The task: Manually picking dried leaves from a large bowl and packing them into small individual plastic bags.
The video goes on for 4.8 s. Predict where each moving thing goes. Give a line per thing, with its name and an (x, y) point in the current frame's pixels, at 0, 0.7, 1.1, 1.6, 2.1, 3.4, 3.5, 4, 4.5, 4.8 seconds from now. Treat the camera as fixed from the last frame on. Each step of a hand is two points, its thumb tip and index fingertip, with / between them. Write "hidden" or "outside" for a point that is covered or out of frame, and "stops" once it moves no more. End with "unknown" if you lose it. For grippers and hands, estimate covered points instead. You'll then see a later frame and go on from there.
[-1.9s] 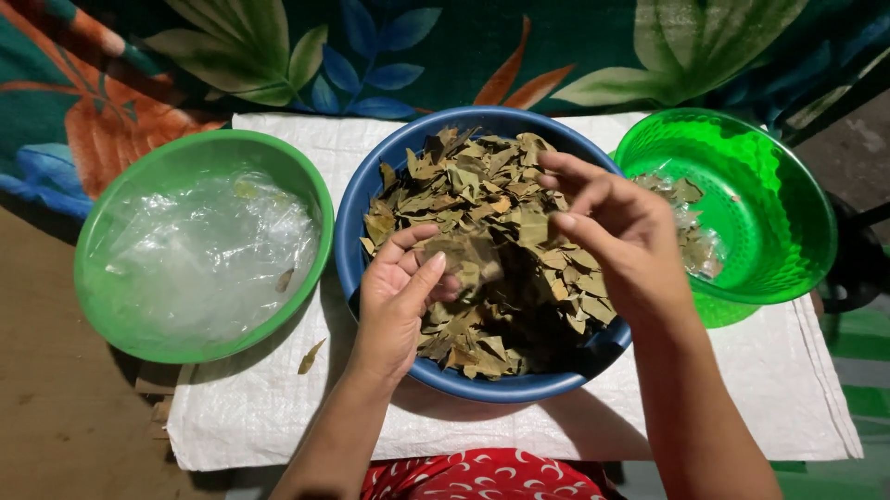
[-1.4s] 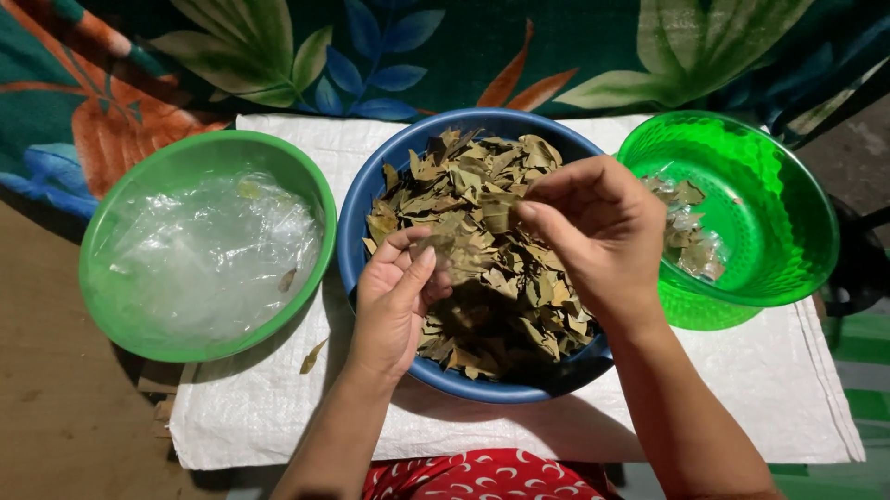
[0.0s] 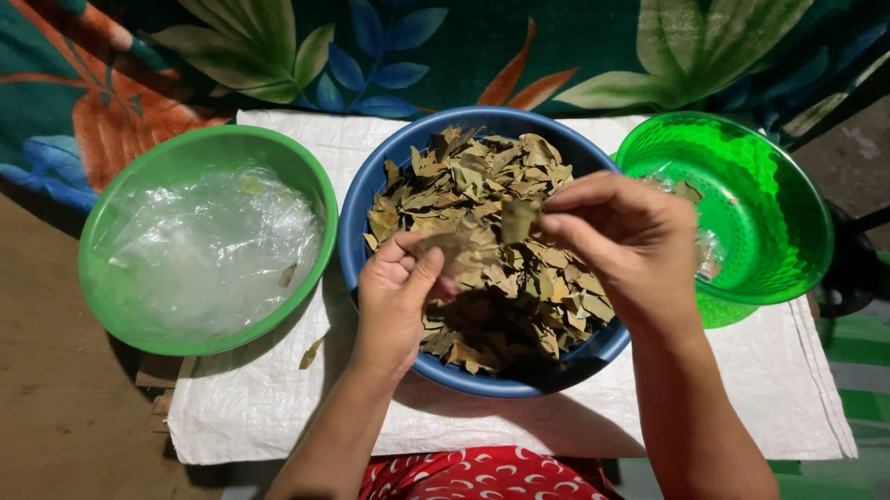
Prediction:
small clear plastic bag: (459, 253) (465, 252) (466, 255) (461, 257) (468, 266) (468, 261) (467, 260) (462, 265) (489, 250) (483, 247)
dried olive-green leaf: (519, 219) (506, 213) (506, 222) (492, 249) (480, 265) hidden hidden hidden hidden hidden
small bunch of dried leaves: hidden hidden hidden hidden hidden hidden hidden hidden (565, 228) (532, 218)
left hand: (436, 249)/(436, 243) (439, 256)/(447, 259) (440, 257)/(448, 260) (445, 257)/(451, 257) (457, 260)/(463, 266) (454, 255)/(467, 263) (444, 253)/(458, 264) (438, 260)/(445, 253) (462, 254)/(467, 241) (456, 240)/(461, 242)
right hand: (540, 222)/(548, 203) (531, 217)/(545, 207) (526, 214)/(541, 214) (525, 254)/(524, 243) (506, 256)/(507, 245) (660, 139)/(745, 87) (643, 150)/(699, 94) (572, 244)/(563, 216) (588, 229)/(585, 228) (527, 240)/(546, 181)

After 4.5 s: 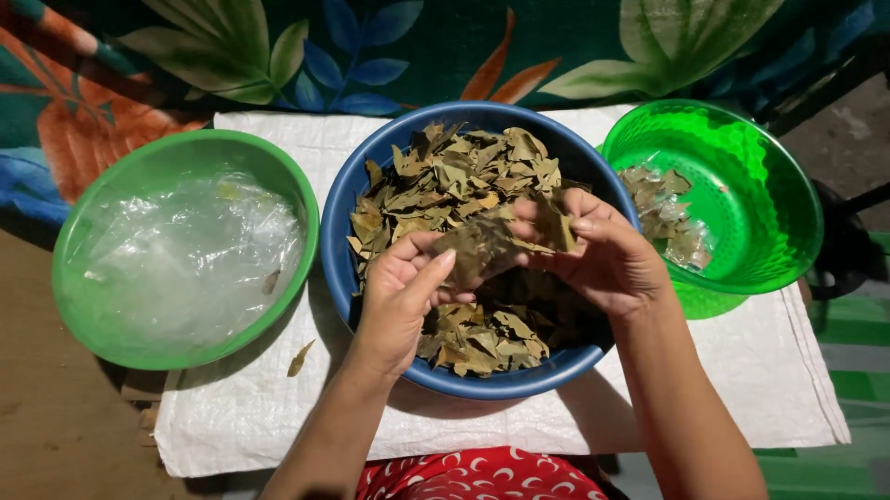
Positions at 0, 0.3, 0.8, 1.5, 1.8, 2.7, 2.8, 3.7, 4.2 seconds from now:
small clear plastic bag: (476, 250) (470, 246) (457, 210) (456, 219) (464, 224) (474, 243) (477, 247) (492, 263) (499, 271)
small bunch of dried leaves: (552, 225) (519, 216) (514, 160) (484, 199) (481, 214) (480, 236) (478, 242) (489, 260) hidden
left hand: (449, 254)/(454, 241) (442, 241)/(448, 243) (426, 216)/(437, 212) (433, 215)/(435, 215) (451, 231)/(450, 212) (486, 248)/(464, 179) (492, 244)/(467, 169) (506, 272)/(512, 199) (490, 269)/(502, 210)
right hand: (575, 226)/(572, 224) (514, 238)/(532, 178) (534, 175)/(555, 170) (502, 208)/(513, 196) (500, 215)/(518, 209) (505, 239)/(496, 193) (506, 242)/(495, 239) (495, 263)/(518, 259) (502, 285)/(504, 276)

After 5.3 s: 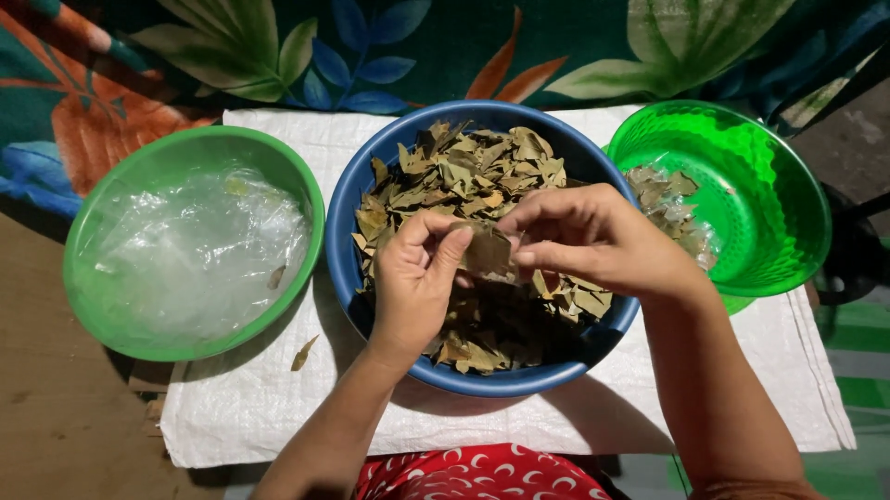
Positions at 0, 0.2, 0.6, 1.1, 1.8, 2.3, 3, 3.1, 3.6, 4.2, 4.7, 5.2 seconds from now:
small clear plastic bag: (485, 254) (490, 252) (491, 253) (481, 247) (439, 252) (438, 257) (449, 255) (449, 255) (461, 258) (472, 264) (467, 263) (464, 265)
broad pale green dried leaf: hidden hidden hidden hidden hidden (555, 228) (489, 221) (493, 224) (503, 229) (505, 250) (483, 253) (467, 261)
left hand: (467, 228)/(472, 237) (467, 227)/(472, 239) (470, 234)/(484, 243) (472, 246)/(489, 239) (427, 239)/(449, 236) (425, 238)/(431, 232) (428, 232)/(446, 234) (428, 231)/(444, 233) (447, 235)/(461, 230) (459, 261)/(463, 240) (480, 275)/(483, 232) (484, 284)/(453, 180)
right hand: (516, 257)/(505, 247) (517, 253)/(504, 233) (519, 243)/(507, 235) (484, 243)/(499, 240) (588, 299)/(576, 268) (571, 228)/(572, 169) (509, 211)/(509, 195) (516, 213)/(515, 199) (524, 219)/(526, 209) (525, 234)/(522, 226) (514, 227)/(500, 230) (491, 256)/(496, 242)

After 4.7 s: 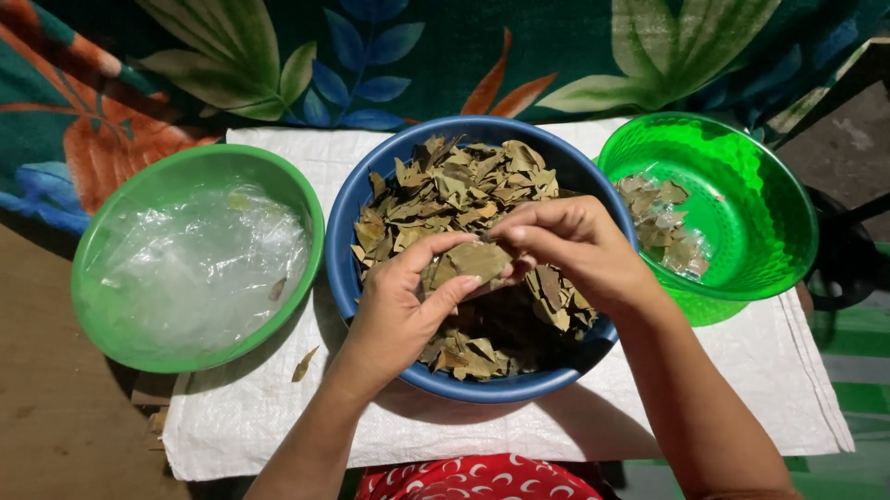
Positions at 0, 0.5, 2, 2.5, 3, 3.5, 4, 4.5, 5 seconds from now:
small clear plastic bag: (462, 269) (459, 272) (462, 278) (465, 277) (465, 282) (469, 282) (465, 288) stops
broad pale green dried leaf: (477, 260) (462, 268) (479, 273) (479, 272) (482, 275) (491, 279) (467, 287) (456, 290) (459, 287)
left hand: (475, 281)/(476, 239) (478, 290)/(446, 191) (462, 298)/(462, 205) (464, 296)/(465, 206) (467, 305)/(477, 211) (468, 307)/(479, 215) (478, 319)/(478, 217) (475, 313)/(449, 205) (481, 300)/(444, 213)
right hand: (506, 234)/(493, 238) (486, 263)/(490, 250) (505, 254)/(514, 250) (495, 276)/(498, 265) (501, 266)/(505, 261) (502, 281)/(505, 265) (484, 298)/(492, 287) (483, 292)/(476, 287) (485, 281)/(478, 277)

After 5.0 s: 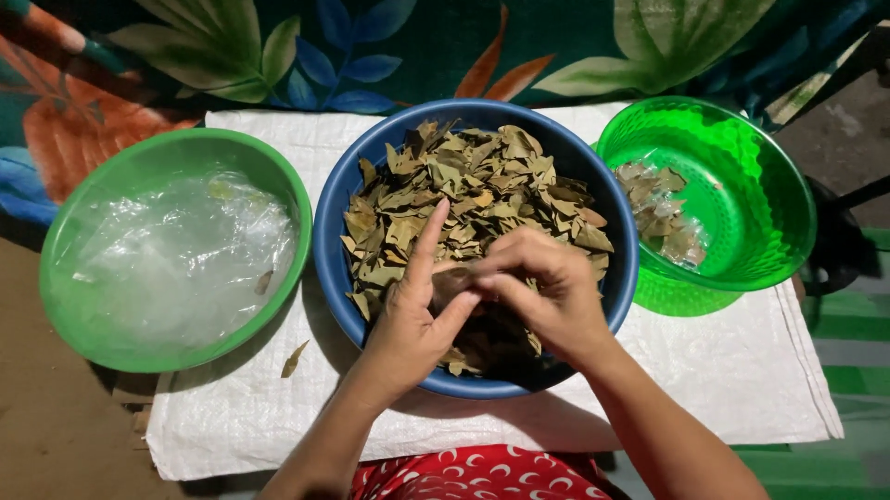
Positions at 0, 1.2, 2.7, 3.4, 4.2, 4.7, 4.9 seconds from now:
small clear plastic bag: hidden hidden hidden (466, 286) (433, 232) (443, 231) (455, 238)
brown dried leaf: hidden hidden (537, 270) (533, 268) (504, 275) (520, 259) (516, 254)
left hand: (477, 295)/(438, 204) (431, 286)/(431, 241) (252, 228)/(246, 229) (443, 280)/(443, 278) (430, 243)/(425, 226) (432, 239)/(425, 221) (442, 250)/(435, 237)
right hand: (482, 276)/(474, 272) (548, 293)/(547, 256) (552, 274)/(539, 255) (541, 264)/(545, 253) (515, 271)/(508, 258) (534, 258)/(526, 233) (525, 254)/(520, 230)

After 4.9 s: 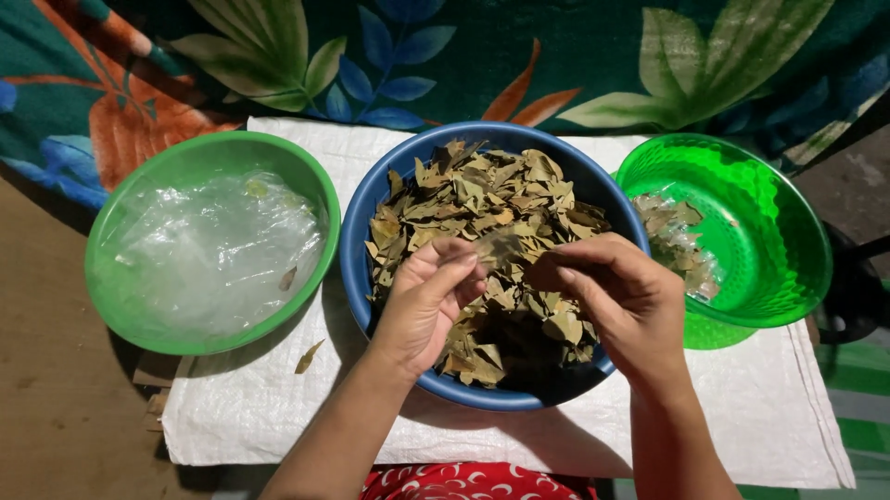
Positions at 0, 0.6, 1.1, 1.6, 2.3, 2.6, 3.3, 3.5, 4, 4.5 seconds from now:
small clear plastic bag: (487, 251) (473, 251) (484, 264) (473, 248) (447, 224) (466, 230) (489, 267) (489, 274) stops
brown dried leaf: (547, 271) (549, 220) (513, 226) (515, 220) (548, 226) (542, 215) (524, 229) (519, 240) (512, 257) (484, 257)
left hand: (473, 261)/(467, 249) (466, 264)/(463, 259) (475, 281)/(483, 277) (458, 261)/(472, 255) (442, 237)/(443, 223) (458, 237)/(461, 240) (475, 267)/(478, 274) (478, 272)/(487, 269) (491, 275)/(493, 264) (502, 271)/(499, 259)
right hand: (555, 271)/(553, 247) (564, 222)/(570, 190) (525, 216)/(521, 199) (542, 206)/(515, 204) (598, 225)/(564, 217) (539, 228)/(541, 206) (533, 227)/(537, 213) (526, 245)/(534, 227) (518, 265)/(520, 258) (504, 266)/(512, 263)

